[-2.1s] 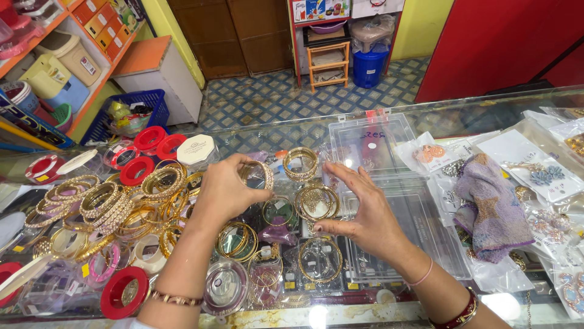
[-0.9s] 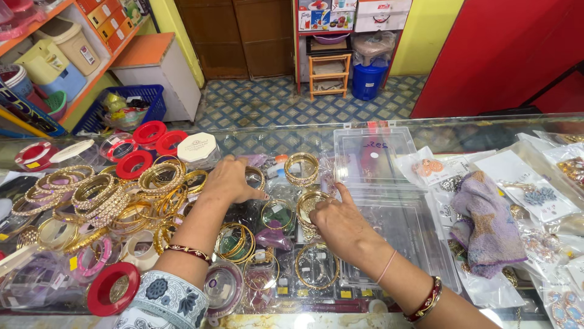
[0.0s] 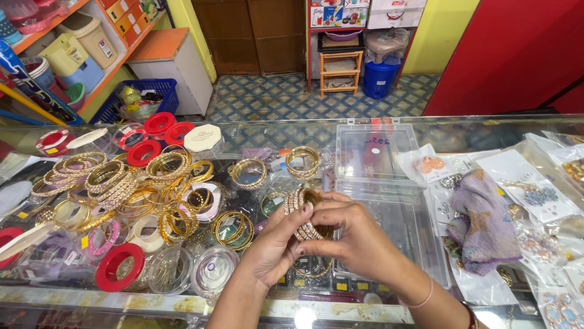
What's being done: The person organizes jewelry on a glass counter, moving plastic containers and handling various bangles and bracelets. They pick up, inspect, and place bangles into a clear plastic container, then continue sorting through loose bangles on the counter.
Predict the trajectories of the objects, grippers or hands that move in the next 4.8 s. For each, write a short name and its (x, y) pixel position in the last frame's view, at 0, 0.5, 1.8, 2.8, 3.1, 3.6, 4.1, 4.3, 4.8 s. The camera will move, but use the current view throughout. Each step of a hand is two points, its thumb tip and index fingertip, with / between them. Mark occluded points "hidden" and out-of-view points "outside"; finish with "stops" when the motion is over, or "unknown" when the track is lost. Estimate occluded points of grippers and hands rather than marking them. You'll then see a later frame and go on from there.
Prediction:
bunch of stone-studded gold bangles: (303, 214) (323, 238) (372, 217) (330, 230) (332, 226) (363, 206) (359, 218) (340, 225) (321, 235)
left hand: (303, 206)/(314, 198) (314, 230)/(331, 210) (265, 201)/(326, 205) (280, 208)/(324, 207) (294, 220)/(312, 206) (269, 208)/(314, 202) (257, 215)/(295, 201) (278, 225)/(310, 216) (314, 230)/(319, 225)
right hand: (302, 254)/(301, 230) (322, 290)/(314, 200) (399, 239)/(343, 188) (319, 267)/(326, 195) (319, 270)/(329, 194) (369, 221)/(347, 179) (397, 214)/(330, 198) (339, 256)/(328, 194) (318, 280)/(316, 199)

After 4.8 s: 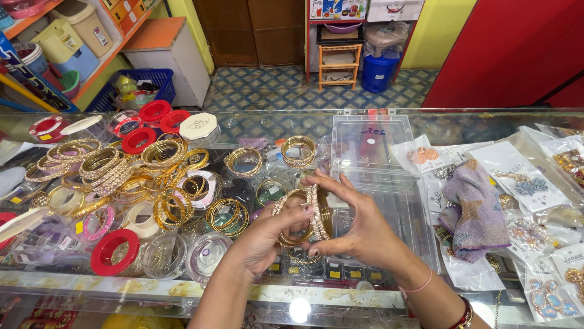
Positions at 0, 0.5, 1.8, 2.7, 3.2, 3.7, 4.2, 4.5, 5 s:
bunch of stone-studded gold bangles: (312, 214) (306, 218) (334, 195) (322, 200) (258, 205) (261, 210) (269, 201) (292, 209) (304, 221)
single stone-studded gold bangle: (304, 249) (304, 249) (304, 249) (304, 249) (299, 230) (299, 244) (293, 197) (300, 206) hidden
left hand: (306, 210)/(311, 206) (298, 215)/(310, 198) (318, 204)/(307, 175) (272, 197)/(309, 186) (247, 202)/(264, 191) (249, 206)/(263, 193) (260, 195)/(277, 188) (278, 208)/(297, 199) (292, 223)/(308, 202)
right hand: (309, 256)/(307, 179) (298, 258)/(299, 186) (318, 230)/(329, 167) (359, 227)/(327, 164) (305, 266)/(300, 209) (309, 269)/(298, 221) (292, 227)/(300, 174) (291, 246)/(294, 175) (299, 271)/(302, 182)

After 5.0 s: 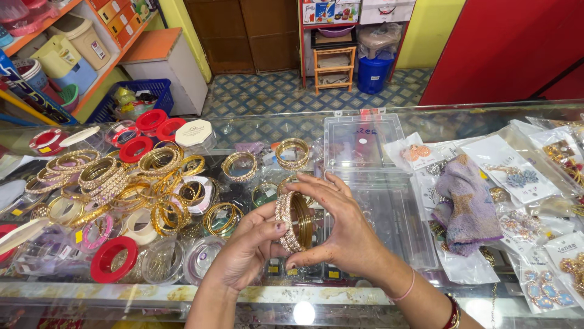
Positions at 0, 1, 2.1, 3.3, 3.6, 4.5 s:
bunch of stone-studded gold bangles: (295, 222) (288, 224) (226, 171) (223, 177) (218, 176) (211, 175)
stack of gold bangles with white stones: (293, 154) (293, 154) (286, 150) (284, 140) (263, 162) (254, 183)
left hand: (282, 224)/(299, 204) (291, 234)/(292, 200) (220, 165)/(232, 159) (213, 168)/(229, 163) (207, 167)/(224, 165) (196, 167)/(217, 161)
right hand: (289, 270)/(291, 184) (283, 265)/(283, 191) (296, 166)/(294, 161) (302, 145)/(296, 146) (278, 178)/(277, 175) (304, 166)/(293, 157)

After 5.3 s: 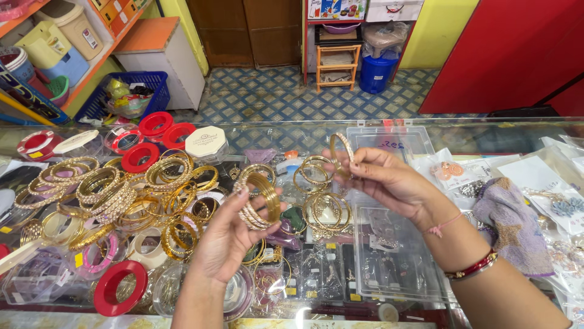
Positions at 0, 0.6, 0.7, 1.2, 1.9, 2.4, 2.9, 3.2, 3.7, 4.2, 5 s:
bunch of stone-studded gold bangles: (258, 202) (306, 218) (306, 222) (275, 211) (258, 210) (263, 210) (266, 211) (294, 218) (291, 223) (298, 234) (304, 239)
single stone-studded gold bangle: (342, 155) (315, 217) (315, 222) (328, 174) (317, 169) stops
left hand: (242, 191)/(264, 184) (282, 210)/(301, 198) (283, 214)/(301, 201) (268, 203)/(279, 197) (246, 204)/(258, 203) (251, 203)/(268, 196) (251, 203)/(271, 194) (273, 212)/(292, 202) (277, 217)/(293, 200) (297, 241)/(302, 204) (306, 247)/(304, 208)
right hand: (353, 165)/(353, 165) (313, 262)/(330, 155) (313, 269)/(328, 157) (326, 216)/(335, 148) (334, 193)/(326, 172) (342, 206)/(345, 203) (336, 185)/(339, 186) (316, 195)/(318, 193) (304, 203)/(302, 189) (307, 278)/(295, 197) (306, 281)/(303, 200)

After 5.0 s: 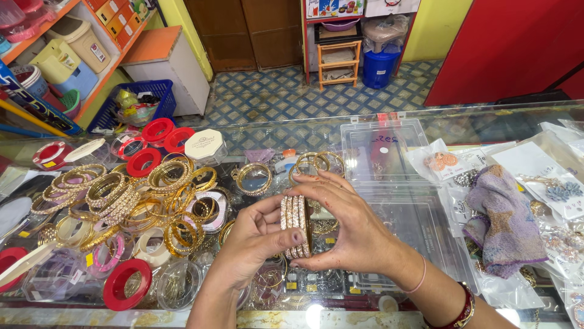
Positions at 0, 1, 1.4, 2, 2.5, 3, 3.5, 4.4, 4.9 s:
bunch of stone-studded gold bangles: (296, 227) (351, 183) (348, 188) (337, 193) (326, 205) (322, 205) (322, 209) (324, 218) (306, 208)
left hand: (298, 234)/(298, 199) (305, 229)/(290, 191) (321, 243)/(318, 216) (307, 192)/(316, 191) (305, 199)/(324, 188) (311, 201)/(326, 187) (305, 201)/(324, 191) (332, 237)/(328, 192) (309, 217)/(319, 176)
right hand: (298, 266)/(292, 189) (341, 216)/(343, 164) (339, 217)/(342, 165) (331, 227)/(342, 161) (320, 242)/(326, 170) (315, 247)/(322, 167) (316, 248)/(322, 172) (317, 258)/(320, 181) (323, 288)/(321, 216)

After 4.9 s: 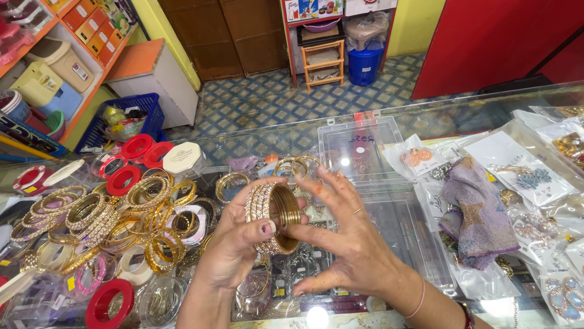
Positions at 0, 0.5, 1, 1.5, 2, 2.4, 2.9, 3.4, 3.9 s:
bunch of stone-studded gold bangles: (273, 218) (275, 221) (300, 186) (311, 187) (316, 183) (329, 183) (317, 193) (274, 239) (281, 245)
left hand: (272, 228)/(287, 184) (275, 232)/(288, 190) (253, 201)/(284, 189) (261, 206)/(282, 193) (292, 249)/(285, 201) (304, 253)/(301, 205) (292, 211)/(285, 186) (282, 247)/(285, 216) (291, 251)/(299, 228)
right hand: (295, 296)/(290, 225) (293, 265)/(290, 248) (326, 206)/(313, 204) (333, 196)/(324, 200) (339, 192)/(328, 194) (349, 191)/(338, 190) (325, 214)/(319, 213) (278, 274)/(278, 258) (276, 291)/(270, 211)

